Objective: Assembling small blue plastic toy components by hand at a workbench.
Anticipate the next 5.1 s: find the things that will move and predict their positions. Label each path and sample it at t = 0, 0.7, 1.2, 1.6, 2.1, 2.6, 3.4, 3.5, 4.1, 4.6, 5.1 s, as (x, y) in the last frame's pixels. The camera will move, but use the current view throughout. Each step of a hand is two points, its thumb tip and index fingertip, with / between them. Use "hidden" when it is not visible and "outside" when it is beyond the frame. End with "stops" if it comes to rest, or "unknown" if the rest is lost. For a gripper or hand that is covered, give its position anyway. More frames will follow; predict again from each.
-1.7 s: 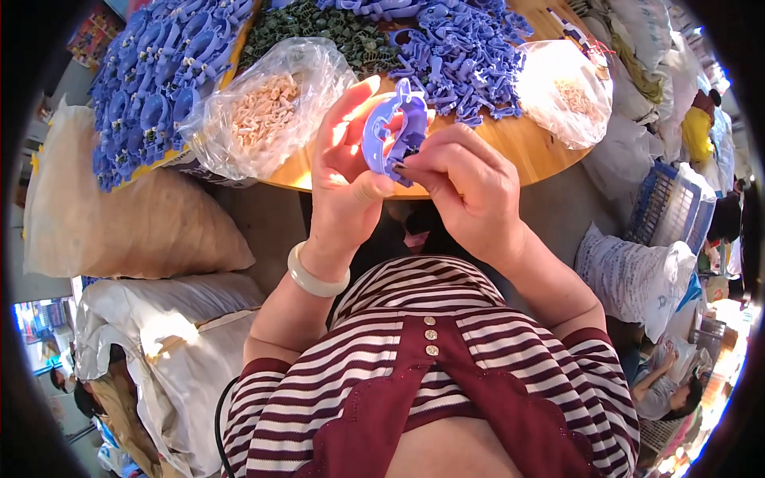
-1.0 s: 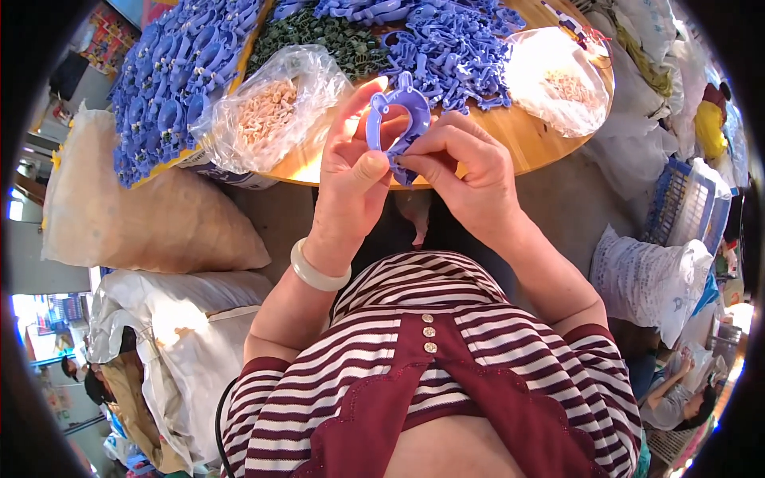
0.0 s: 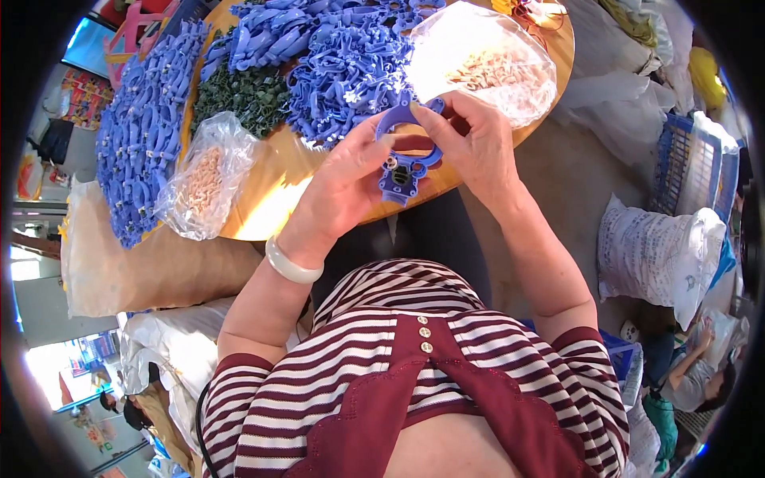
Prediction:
blue ring-shaped toy body with green insert: (406, 152) (381, 141) (376, 88) (362, 94) (361, 96) (353, 88) (350, 83) (350, 82) (337, 72) (343, 75) (346, 76)
small beige plastic peg: hidden hidden hidden hidden (450, 67) (385, 86) (386, 86) (386, 86) (372, 91) stops
left hand: (379, 128)/(413, 116) (348, 112)/(391, 107) (331, 70)/(384, 65) (319, 74)/(373, 73) (318, 74)/(372, 70) (305, 67)/(366, 67) (310, 71)/(361, 65) (310, 70)/(360, 64) (311, 84)/(339, 47) (337, 100)/(339, 46) (345, 108)/(340, 45)
right hand: (416, 115)/(434, 125) (384, 106)/(410, 115) (471, 65)/(472, 64) (468, 80)/(469, 79) (460, 62)/(450, 57) (401, 92)/(391, 83) (400, 93)/(393, 80) (400, 93)/(393, 81) (386, 96)/(387, 86) stops

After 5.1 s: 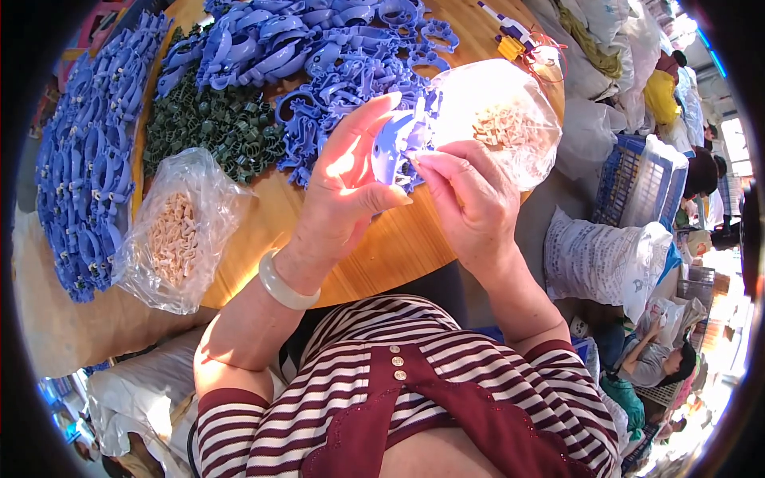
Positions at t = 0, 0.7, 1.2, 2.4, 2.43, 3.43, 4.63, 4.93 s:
blue ring-shaped toy body with green insert: (400, 146) (396, 145) (357, 147) (413, 166) (407, 165) (434, 144) (422, 147) (421, 150)
left hand: (411, 197)/(382, 94) (404, 195)/(380, 96) (364, 197)/(374, 163) (369, 132)/(420, 132) (368, 126)/(419, 128) (430, 200)/(438, 151) (389, 146)/(402, 119) (393, 147)/(405, 122)
right hand: (427, 168)/(430, 159) (415, 169)/(422, 158) (394, 175)/(395, 174) (418, 136)/(420, 120) (419, 132)/(423, 122) (446, 113)/(446, 127) (449, 128)/(435, 121) (444, 132)/(433, 125)

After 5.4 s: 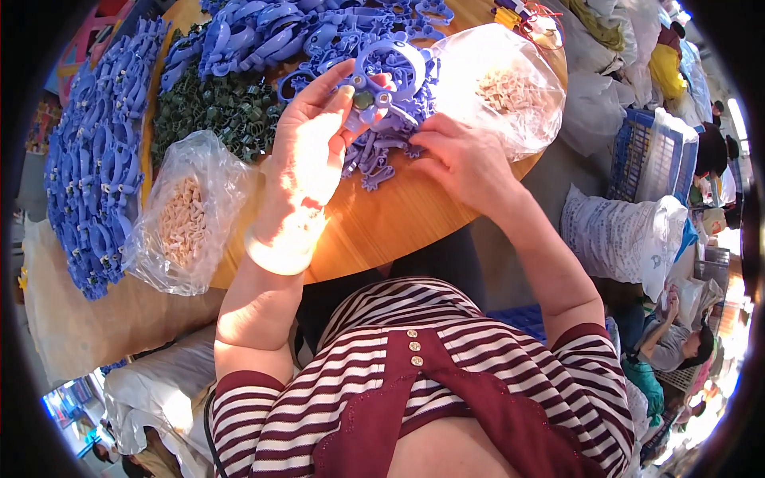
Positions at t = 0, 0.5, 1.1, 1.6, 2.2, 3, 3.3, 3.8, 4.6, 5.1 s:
blue ring-shaped toy body with green insert: (380, 86) (395, 95) (410, 102) (413, 102) (413, 102) (410, 112) (412, 113) (420, 127) (407, 135) (406, 131)
small blue toy limb: (414, 151) (457, 139) (426, 120) (428, 120) (426, 121) (426, 112) (422, 107) (413, 106) (397, 109) (396, 107)
left hand: (342, 90)/(357, 66) (356, 102)/(368, 74) (390, 121)/(395, 79) (394, 128)/(399, 80) (391, 131)/(394, 82) (398, 131)/(397, 87) (397, 127)/(400, 93) (384, 108)/(402, 97) (376, 105)/(409, 107) (374, 105)/(399, 101)
right hand: (421, 156)/(419, 142) (458, 148)/(449, 127) (447, 118)/(441, 102) (450, 116)/(442, 102) (450, 118)/(441, 105) (440, 128)/(423, 121) (435, 129)/(418, 117) (437, 102)/(433, 72) (417, 114)/(419, 100) (423, 102)/(420, 95)

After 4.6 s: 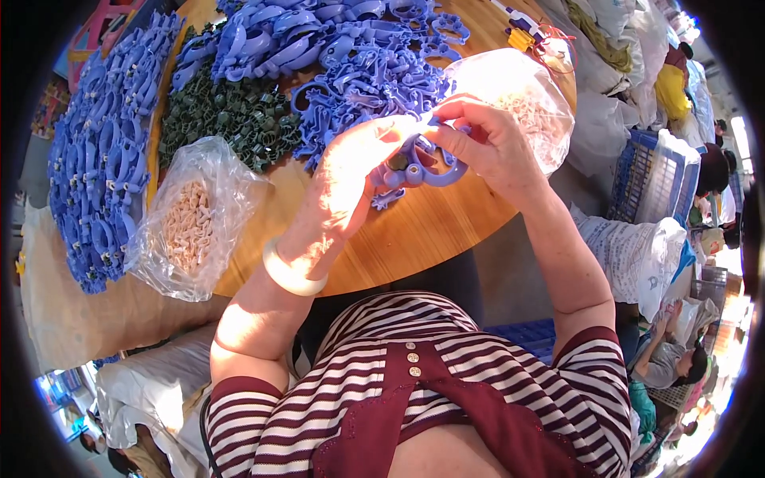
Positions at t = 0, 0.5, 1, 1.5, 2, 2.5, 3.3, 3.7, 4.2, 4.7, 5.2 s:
blue ring-shaped toy body with green insert: (421, 157) (420, 153) (398, 118) (396, 115) (401, 117) (411, 118) (421, 123) (421, 124) (418, 122) (412, 118) (408, 117)
small blue toy limb: (412, 130) (412, 127) (384, 95) (381, 96) (387, 99) (397, 100) (410, 117) (421, 124) (419, 124) (411, 122) (394, 121)
small blue toy limb: hidden hidden (451, 153) (444, 183) (451, 196) (481, 152) (450, 152) (445, 151) (439, 142) (433, 132) (429, 132)
left hand: (393, 126)/(424, 129) (390, 124)/(415, 121) (355, 104)/(381, 93) (353, 106)/(380, 92) (361, 106)/(381, 94) (386, 125)/(389, 92) (408, 151)/(394, 90) (410, 157)/(396, 90) (417, 159)/(398, 98) (411, 155)/(389, 96) (403, 151)/(382, 88)
right hand: (432, 136)/(434, 122) (440, 126)/(435, 117) (464, 161)/(460, 147) (456, 196)/(461, 181) (458, 206)/(452, 184) (480, 161)/(477, 135) (465, 159)/(464, 139) (463, 157)/(458, 137) (447, 147)/(447, 124) (433, 149)/(441, 116) (428, 153)/(437, 118)

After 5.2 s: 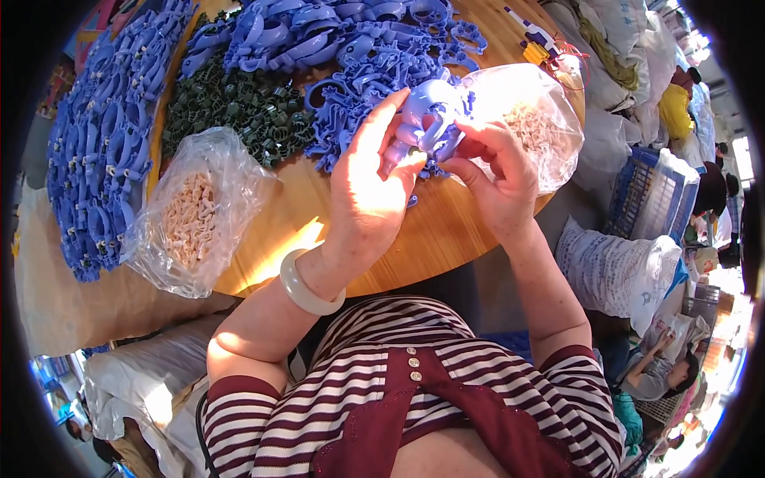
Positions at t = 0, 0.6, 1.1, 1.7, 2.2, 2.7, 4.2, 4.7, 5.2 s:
blue ring-shaped toy body with green insert: (428, 124) (435, 125) (451, 132) (445, 134) (442, 138) (456, 128) (406, 121) (110, 100) (73, 108)
small blue toy limb: (414, 127) (420, 128) (430, 131) hidden hidden hidden hidden hidden hidden
small blue toy limb: (447, 141) (450, 140) (454, 151) (461, 153) (453, 153) (472, 142) hidden hidden hidden
left hand: (421, 158)/(405, 93) (424, 152)/(408, 92) (418, 156)/(426, 103) (443, 163)/(447, 142) (409, 135)/(424, 115) (417, 145)/(420, 109) (365, 166)/(349, 113) (94, 128)/(119, 124) (60, 117)/(79, 112)
right hand: (445, 161)/(457, 127) (464, 151)/(478, 114) (488, 135)/(478, 109) (483, 136)/(476, 111) (484, 138)/(475, 115) (500, 133)/(490, 107) (491, 136)/(473, 117) (467, 149)/(464, 148) (461, 164)/(458, 160)

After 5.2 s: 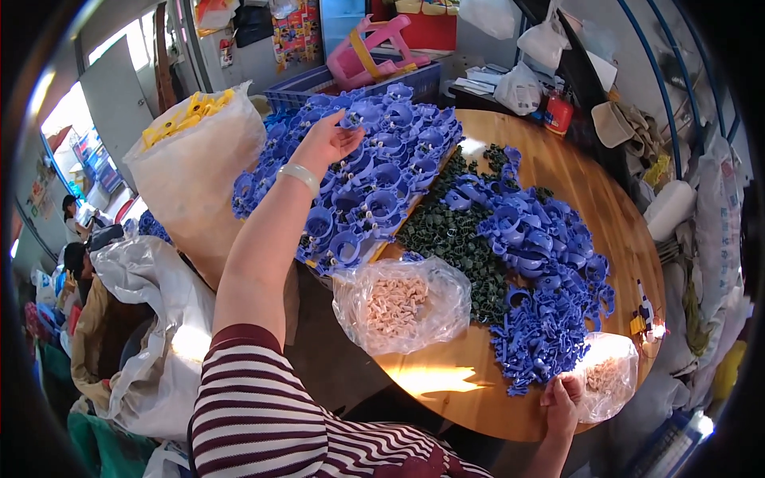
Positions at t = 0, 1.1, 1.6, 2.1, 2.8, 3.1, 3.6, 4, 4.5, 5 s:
blue ring-shaped toy body: hidden hidden hidden hidden (551, 308) (554, 314) (544, 325) (541, 318) (554, 337) (557, 354)
left hand: (344, 109)/(356, 126) (491, 247)/(492, 239) (498, 274)/(509, 267) (524, 271)/(528, 268) (545, 291)/(558, 281) (535, 312)/(543, 297) (531, 302)/(554, 309) (532, 308)/(549, 302) (529, 337)/(563, 310) (532, 357)/(567, 326)

